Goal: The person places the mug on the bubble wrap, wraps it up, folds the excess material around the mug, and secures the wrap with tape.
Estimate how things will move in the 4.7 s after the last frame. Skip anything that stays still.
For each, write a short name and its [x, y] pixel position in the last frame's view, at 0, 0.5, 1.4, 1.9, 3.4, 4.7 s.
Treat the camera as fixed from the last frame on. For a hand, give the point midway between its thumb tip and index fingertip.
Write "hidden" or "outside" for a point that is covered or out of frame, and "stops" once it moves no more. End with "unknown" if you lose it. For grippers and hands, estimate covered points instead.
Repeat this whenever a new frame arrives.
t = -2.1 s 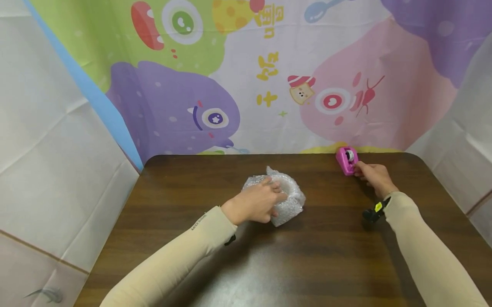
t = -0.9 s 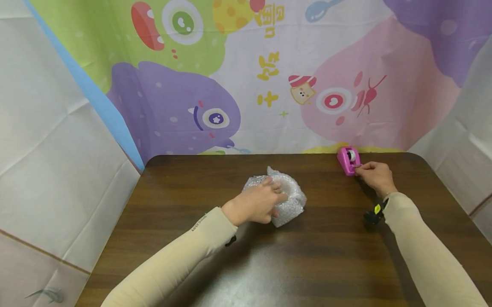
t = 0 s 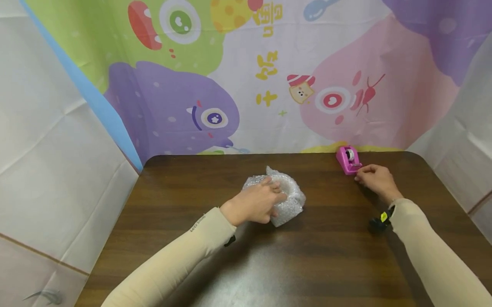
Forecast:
strip of clear tape: [356, 173] [342, 177] [308, 176] [299, 182] hidden hidden
right hand: [349, 172] [336, 177] [303, 181] [290, 184] [285, 186] [271, 193]

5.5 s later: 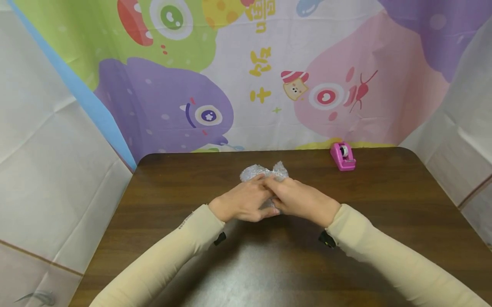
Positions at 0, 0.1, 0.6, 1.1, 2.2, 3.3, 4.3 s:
right hand: [266, 190] [265, 190] [270, 195] [280, 197] [286, 189] [284, 191] [281, 188]

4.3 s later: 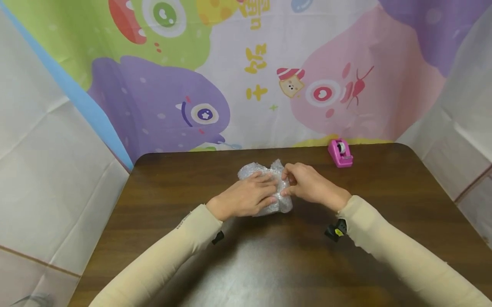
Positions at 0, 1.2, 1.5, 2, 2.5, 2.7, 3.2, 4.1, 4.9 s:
left hand: [271, 196] [265, 196] [263, 197] [258, 195] [254, 192] [253, 190] [250, 187] [276, 201] [277, 201]
right hand: [279, 186] [281, 182] [280, 184] [278, 191] [276, 195] [274, 196] [272, 197] [270, 174] [268, 173]

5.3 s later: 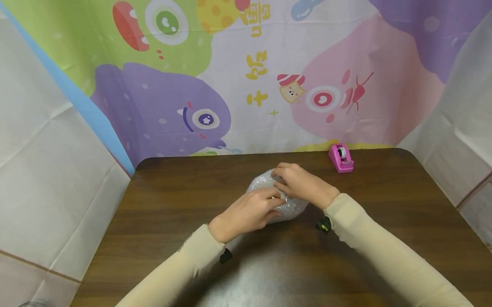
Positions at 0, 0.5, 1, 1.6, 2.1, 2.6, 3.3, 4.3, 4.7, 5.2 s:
left hand: [278, 206] [274, 206] [271, 206] [266, 206] [262, 206] [274, 206] [282, 208] [267, 203] [261, 202] [256, 199]
right hand: [269, 178] [273, 181] [276, 184] [278, 187] [279, 192] [276, 183] [266, 178] [271, 180] [276, 182] [280, 186]

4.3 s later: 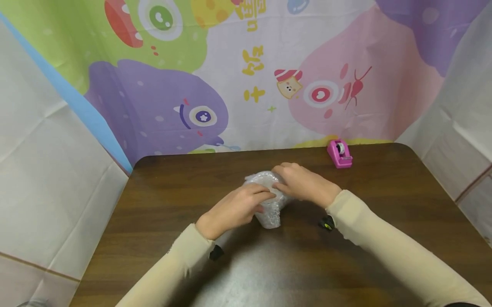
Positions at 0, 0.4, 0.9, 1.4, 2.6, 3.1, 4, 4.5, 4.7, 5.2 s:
left hand: [265, 200] [259, 199] [254, 196] [258, 203] [266, 204] [268, 203] stops
right hand: [270, 178] [274, 179] [278, 183] [282, 197] [274, 198] [273, 198] [272, 198] [278, 194] [283, 193] [298, 187]

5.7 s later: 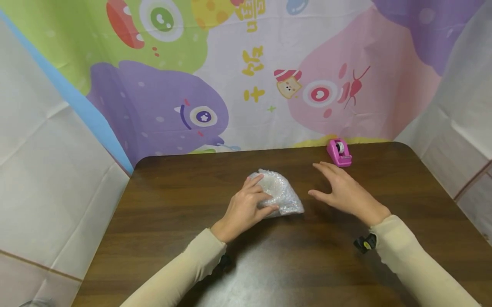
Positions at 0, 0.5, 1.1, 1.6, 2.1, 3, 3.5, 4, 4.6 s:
right hand: [307, 177] [315, 172] [320, 167] [325, 167] [327, 165] [329, 154] [332, 155] stops

